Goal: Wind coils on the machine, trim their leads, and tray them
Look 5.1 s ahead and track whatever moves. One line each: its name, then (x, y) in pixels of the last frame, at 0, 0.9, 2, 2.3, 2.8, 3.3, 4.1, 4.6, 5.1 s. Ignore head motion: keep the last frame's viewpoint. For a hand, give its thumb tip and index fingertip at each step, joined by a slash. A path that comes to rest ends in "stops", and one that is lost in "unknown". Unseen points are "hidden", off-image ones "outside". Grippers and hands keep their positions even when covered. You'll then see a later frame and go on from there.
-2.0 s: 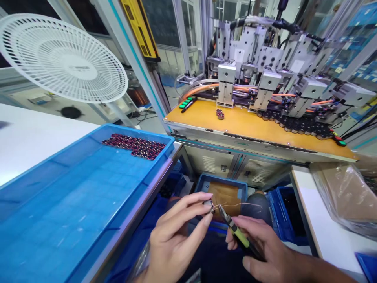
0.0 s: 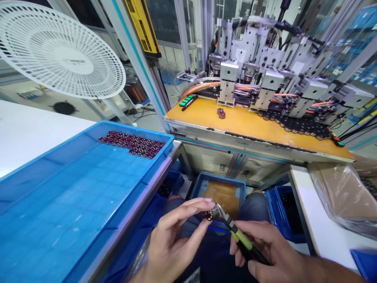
green-handled wire cutters: (237, 233) (249, 168) (250, 119) stops
copper-wound stator coil: (212, 213) (191, 210) (120, 148) (120, 149) hidden hidden hidden hidden hidden
red-wound stator coil: (222, 115) (222, 115) (222, 115) (222, 115) (222, 115) (222, 114) (232, 207) (237, 214) (233, 216)
left hand: (202, 225)/(194, 211) (188, 216)/(187, 204) (128, 146)/(124, 145) (129, 145)/(124, 144) (192, 124)/(186, 111) (229, 114)/(221, 103) (234, 212)/(226, 182) (232, 220)/(227, 194) (227, 223)/(220, 192)
right hand: (241, 270)/(226, 257) (257, 178)/(244, 158) (250, 121)/(253, 118) (248, 121)/(250, 118) unknown

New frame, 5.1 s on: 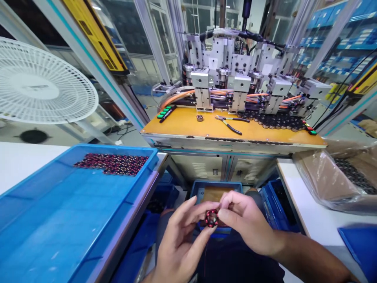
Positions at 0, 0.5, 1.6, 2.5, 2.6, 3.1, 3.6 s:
red-wound stator coil: (211, 219) (212, 219) (220, 238) (213, 236) (213, 236) (211, 244) (212, 246)
left hand: (206, 226)/(193, 198) (215, 229)/(216, 211) (220, 253)/(225, 227) (211, 252)/(212, 230) (211, 254)/(211, 230) (213, 271)/(215, 236) (208, 273)/(216, 236)
right hand: (218, 214)/(225, 218) (213, 219)/(225, 217) (210, 226)/(219, 226) (221, 230)/(223, 241) (221, 232)/(223, 243) (222, 247)/(224, 256) (221, 251)/(217, 239)

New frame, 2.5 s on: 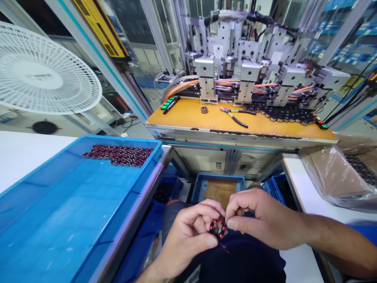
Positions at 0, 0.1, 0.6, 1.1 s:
red-wound stator coil: (219, 228) (219, 228) (217, 236) (218, 239)
left hand: (218, 244)/(219, 222) (218, 247)/(217, 222) (220, 263)/(221, 229) (216, 266)/(222, 229)
right hand: (227, 223)/(229, 234) (227, 225)/(230, 236) (229, 239)/(231, 249) (228, 244)/(224, 232)

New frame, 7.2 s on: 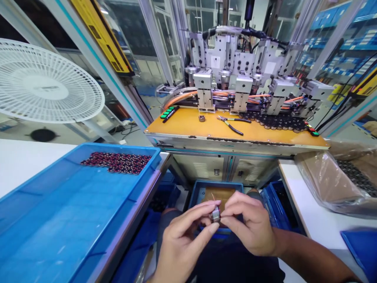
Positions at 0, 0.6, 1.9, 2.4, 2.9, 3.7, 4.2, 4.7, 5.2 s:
green-handled wire cutters: (230, 123) (230, 123) (238, 221) (222, 230) (222, 231) (231, 227) (226, 235) (223, 232) (229, 209)
red-wound stator coil: (215, 215) (216, 220) (193, 205) (193, 210) (195, 211) (196, 217) stops
left hand: (215, 224)/(218, 209) (213, 226)/(221, 218) (188, 214)/(192, 208) (189, 219)/(194, 212) (190, 221)/(196, 214) (191, 229)/(181, 227) (191, 232)/(168, 222) (191, 233)/(175, 218) (191, 228)/(181, 216)
right hand: (221, 220)/(219, 223) (233, 223)/(227, 219) (243, 242)/(232, 208) (233, 259)/(213, 218) (229, 252)/(212, 220) (238, 250)/(222, 216) (242, 269)/(218, 223) (229, 274)/(210, 224) (235, 233)/(216, 213)

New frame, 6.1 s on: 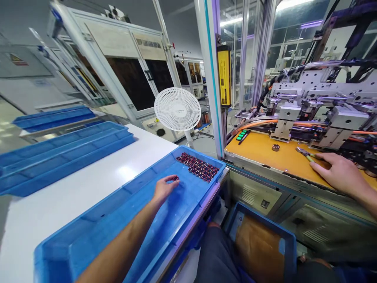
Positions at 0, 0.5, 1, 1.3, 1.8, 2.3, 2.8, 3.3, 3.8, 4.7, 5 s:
red-wound stator coil: (173, 179) (184, 166) hidden hidden hidden hidden hidden hidden hidden hidden hidden
copper-wound stator coil: (276, 147) (276, 147) (276, 147) (276, 147) (287, 180) outside outside outside outside outside outside
left hand: (179, 176)/(178, 175) (190, 166)/(188, 164) unknown
right hand: (312, 163)/(315, 157) (313, 163)/(315, 158) (309, 163)/(312, 159) (312, 164)/(315, 159) (339, 162)/(342, 150) outside outside outside outside outside outside

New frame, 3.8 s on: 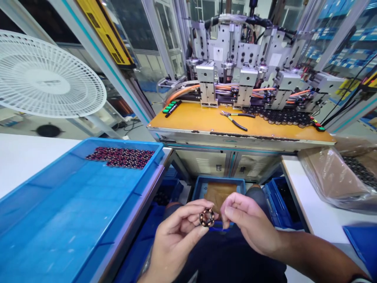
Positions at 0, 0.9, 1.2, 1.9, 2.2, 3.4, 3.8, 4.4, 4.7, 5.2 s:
copper-wound stator coil: (207, 218) (217, 233) (226, 242) (218, 236) (213, 241) (213, 247) (217, 238) (219, 224) (221, 231) (217, 223)
left hand: (204, 226)/(201, 207) (214, 244)/(218, 224) (221, 254)/(225, 229) (217, 251)/(219, 228) (210, 261)/(213, 232) (208, 274)/(219, 236) (217, 264)/(219, 223) (215, 238)/(216, 220) (197, 279)/(198, 243) (214, 248)/(211, 227)
right hand: (225, 207)/(225, 213) (235, 225)/(239, 226) (218, 240)/(218, 229) (225, 228)/(223, 234) (222, 233)/(222, 242) (223, 257)/(223, 246) (229, 233)/(225, 239) (232, 225)/(228, 232) (233, 222)/(230, 232) (229, 223)/(226, 228)

